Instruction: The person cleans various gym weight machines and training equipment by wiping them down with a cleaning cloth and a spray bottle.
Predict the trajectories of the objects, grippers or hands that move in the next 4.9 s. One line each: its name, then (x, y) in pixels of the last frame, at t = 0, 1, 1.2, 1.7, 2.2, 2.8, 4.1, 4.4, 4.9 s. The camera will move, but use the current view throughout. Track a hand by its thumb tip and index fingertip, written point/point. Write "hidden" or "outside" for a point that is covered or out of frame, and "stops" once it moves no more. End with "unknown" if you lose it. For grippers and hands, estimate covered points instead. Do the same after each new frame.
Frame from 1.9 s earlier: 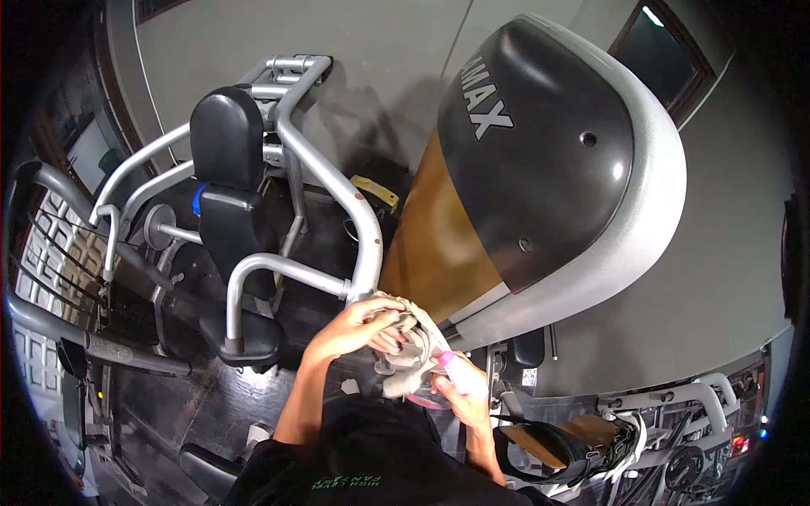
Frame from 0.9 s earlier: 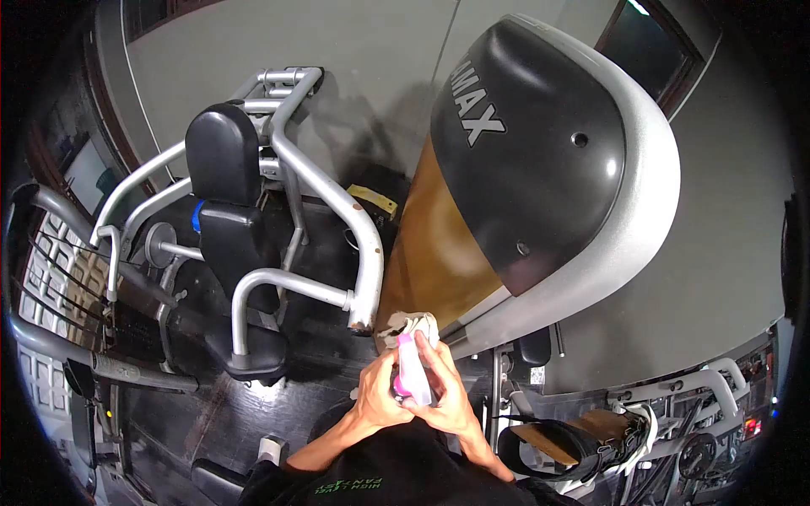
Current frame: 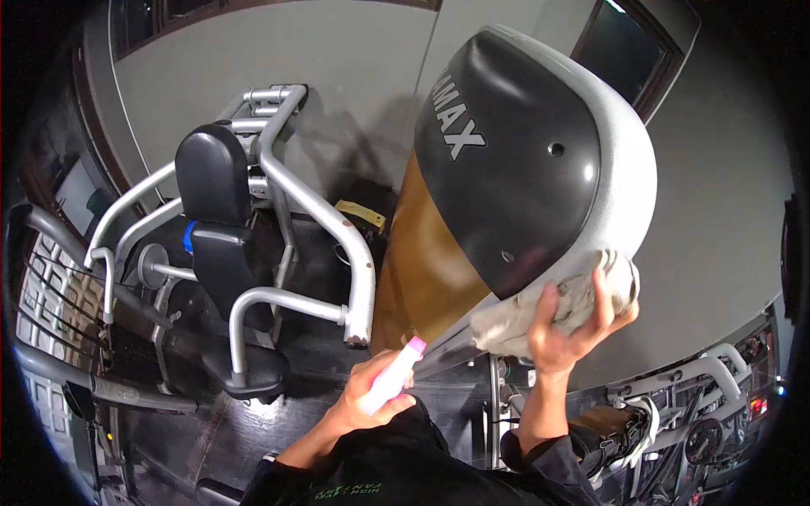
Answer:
off-white cleaning cloth: (551, 310) (621, 188) (633, 206) (531, 319) (590, 280) (555, 328) (583, 314) (525, 328) (526, 310)
clear spray bottle with pink nozzle: (394, 377) (425, 355) (420, 354) (425, 351) (414, 358) (424, 368) (526, 393) (489, 414) (505, 412)
left hand: (420, 400)/(415, 357) (449, 389)/(453, 335) (444, 385)/(448, 334) (449, 381)/(450, 332) (438, 386)/(440, 341) (447, 398)/(450, 353) (547, 401)/(525, 368) (508, 418)/(485, 398) (522, 416)/(498, 388)
right hand: (551, 289)/(591, 271) (628, 167)/(640, 129) (655, 213)/(661, 175) (508, 315)/(541, 308) (611, 274)/(647, 257) (562, 326)/(586, 313) (572, 326)/(593, 294) (509, 337)/(542, 317) (517, 319)/(534, 293)

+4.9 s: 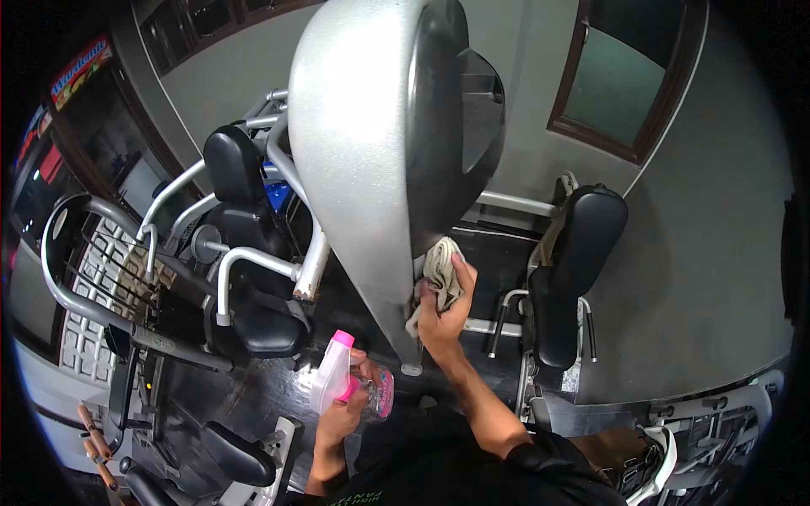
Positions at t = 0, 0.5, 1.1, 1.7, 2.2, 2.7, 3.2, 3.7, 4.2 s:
off-white cleaning cloth: (438, 278) (423, 350) (433, 323) (437, 324) (414, 350) (353, 337) (322, 302) (353, 337) (344, 319)
clear spray bottle with pink nozzle: (352, 381) (355, 380) (344, 376) (301, 353) (265, 333) (255, 317) (252, 309) stops
left hand: (369, 394)/(359, 354) (373, 394)/(364, 352) (365, 386)/(354, 351) (315, 367)/(319, 333) (274, 351)/(282, 323) (259, 335)/(274, 312) (254, 325)/(269, 303) stops
right hand: (426, 287)/(449, 258) (425, 340)/(435, 321) (437, 313)/(448, 296) (466, 313)/(462, 294) (453, 358)/(439, 332) (361, 335)/(382, 322) (332, 292)/(339, 273) (375, 326)/(365, 313) (355, 307)/(352, 295)

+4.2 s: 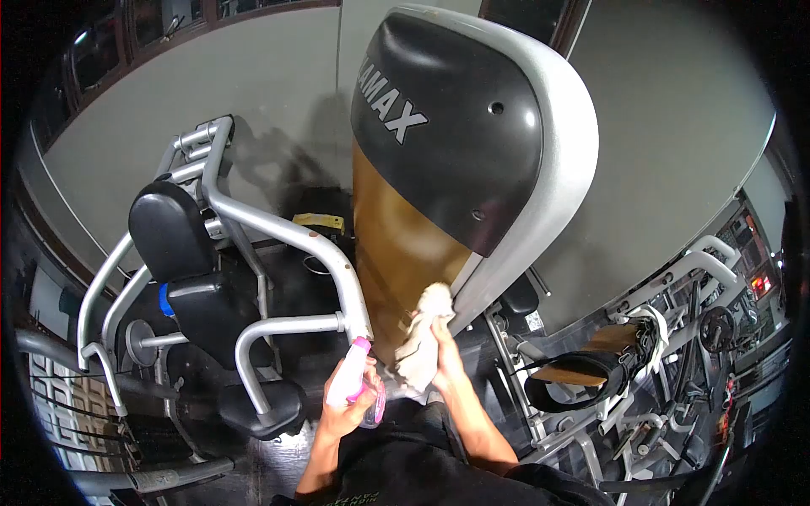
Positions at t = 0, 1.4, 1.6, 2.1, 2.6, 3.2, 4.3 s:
off-white cleaning cloth: (424, 336) (415, 348) (435, 334) (417, 359) (441, 349) (431, 359) (477, 339)
clear spray bottle with pink nozzle: (356, 379) (358, 396) (368, 399) (365, 402) (376, 401) (380, 399) (386, 394)
left hand: (379, 393)/(371, 363) (381, 407)/(373, 381) (390, 409)/(383, 382) (389, 412)/(379, 385) (399, 412)/(392, 384) (402, 409)/(396, 382) (408, 406)/(402, 379)
right hand: (435, 319)/(417, 313) (427, 333)/(412, 331) (447, 316)/(429, 311) (428, 342)/(412, 342) (452, 332)/(432, 328) (437, 342)/(424, 339) (480, 327)/(472, 317)

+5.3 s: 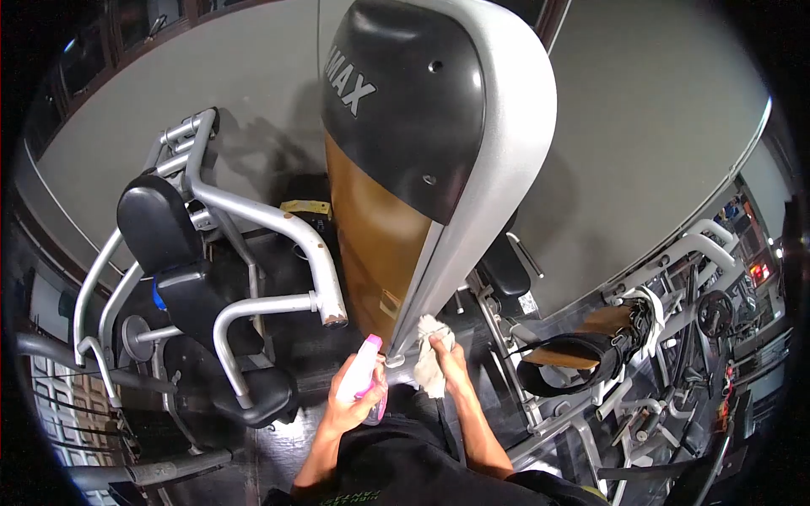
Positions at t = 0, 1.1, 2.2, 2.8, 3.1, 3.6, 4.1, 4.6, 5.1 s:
off-white cleaning cloth: (432, 354) (475, 292) (470, 274) (467, 301) (500, 242) (461, 323) (506, 249) (506, 184) (487, 144)
clear spray bottle with pink nozzle: (364, 377) (465, 358) (490, 358) (484, 350) (504, 350) (517, 350) (531, 306) (547, 256) (539, 213)
left hand: (387, 387)/(381, 361) (486, 360)/(472, 337) (510, 351)/(482, 336) (503, 345)/(479, 330) (526, 344)/(496, 330) (539, 346)/(509, 329) (551, 311)/(521, 282) (571, 287)/(540, 239) (561, 219)/(533, 197)
right hand: (433, 336)/(432, 332) (476, 284)/(470, 272) (470, 264)/(459, 258) (458, 283)/(453, 279) (503, 236)/(487, 227) (451, 309)/(449, 308) (509, 241)/(491, 231) (520, 173)/(497, 171) (499, 132)/(479, 133)

